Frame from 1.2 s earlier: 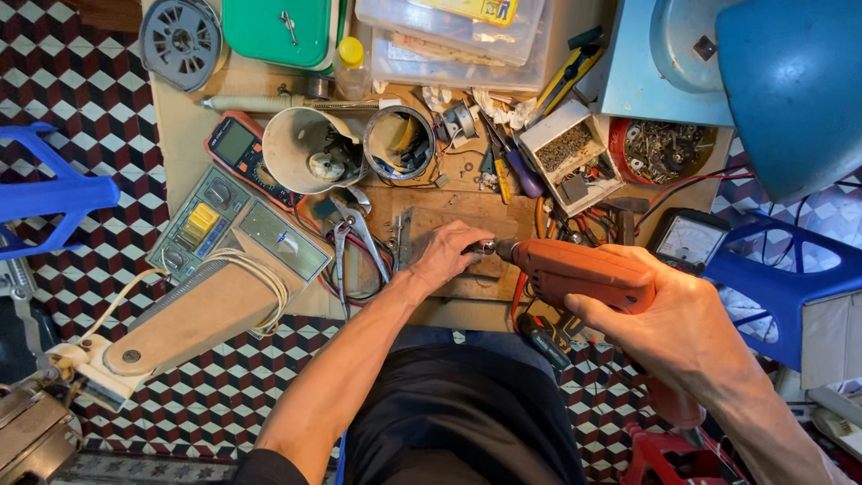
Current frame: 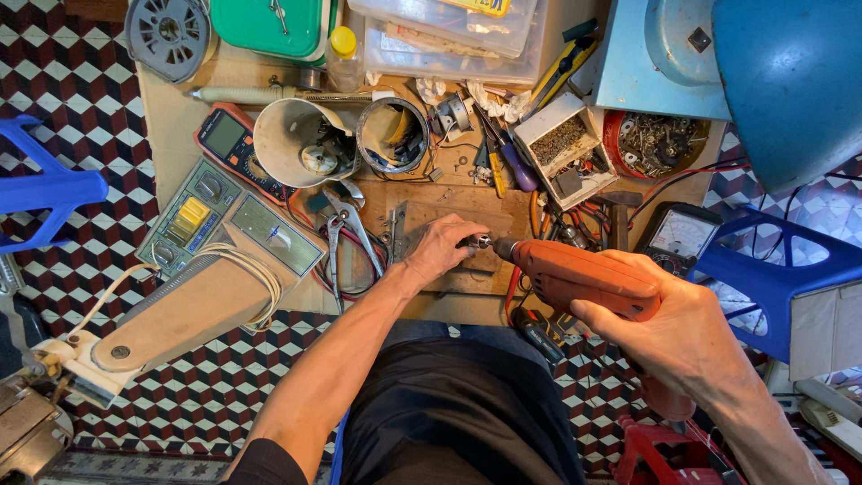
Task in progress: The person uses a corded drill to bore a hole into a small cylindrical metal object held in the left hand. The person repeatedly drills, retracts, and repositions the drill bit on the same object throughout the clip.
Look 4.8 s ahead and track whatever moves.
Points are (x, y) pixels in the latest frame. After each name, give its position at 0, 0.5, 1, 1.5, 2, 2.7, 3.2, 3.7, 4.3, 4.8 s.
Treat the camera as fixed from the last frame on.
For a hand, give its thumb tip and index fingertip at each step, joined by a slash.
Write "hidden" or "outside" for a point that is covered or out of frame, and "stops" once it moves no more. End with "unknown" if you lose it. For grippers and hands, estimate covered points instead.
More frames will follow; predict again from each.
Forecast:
orange corded drill: (590, 279) (588, 280) (583, 277) (583, 275) (580, 277) (583, 270) (591, 270) (586, 279) (535, 290) (600, 312)
small cylindrical metal part: (477, 241) (479, 242) (477, 239) (477, 240) (474, 239) (474, 236) (473, 236) (470, 236) (466, 244) (459, 245)
left hand: (470, 250)/(485, 229) (468, 253)/(486, 232) (471, 254)/(487, 232) (470, 254)/(486, 231) (469, 255)/(485, 230) (478, 248)/(476, 229) (475, 248)/(474, 232) (471, 247)/(473, 229) (471, 248)/(478, 239) (465, 334)/(437, 296)
right hand: (576, 307)/(595, 265) (575, 307)/(592, 264) (573, 308)/(595, 259) (574, 306)/(589, 259) (575, 306)/(594, 259) (574, 298)/(596, 253) (590, 291)/(606, 260) (581, 307)/(601, 263) (550, 324)/(566, 283) (613, 329)/(618, 303)

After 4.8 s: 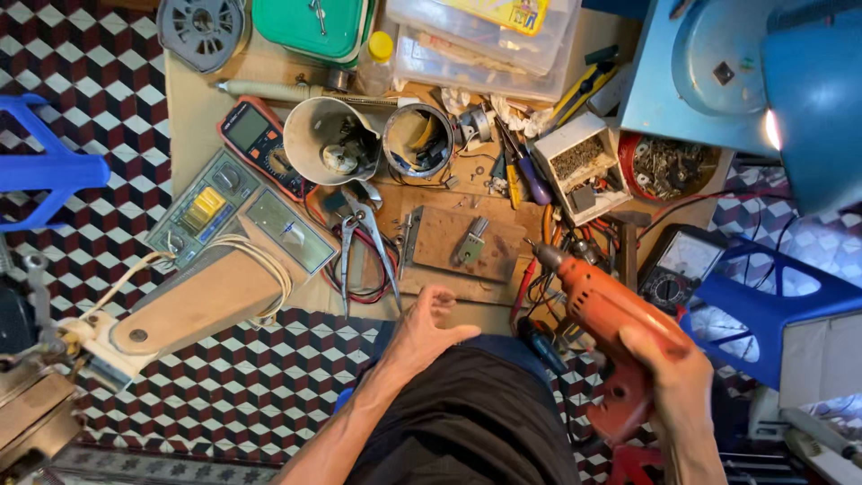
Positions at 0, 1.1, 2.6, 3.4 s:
orange corded drill: (617, 321) (572, 238) stops
small cylindrical metal part: (471, 242) (471, 242) (444, 223) (449, 227)
left hand: (475, 331)/(449, 292) (547, 271)/(482, 183) (450, 233)/(436, 212) (454, 239)/(445, 217)
right hand: (628, 339)/(633, 313) (508, 279)/(500, 263) (473, 158)/(490, 161) (469, 235)/(475, 229)

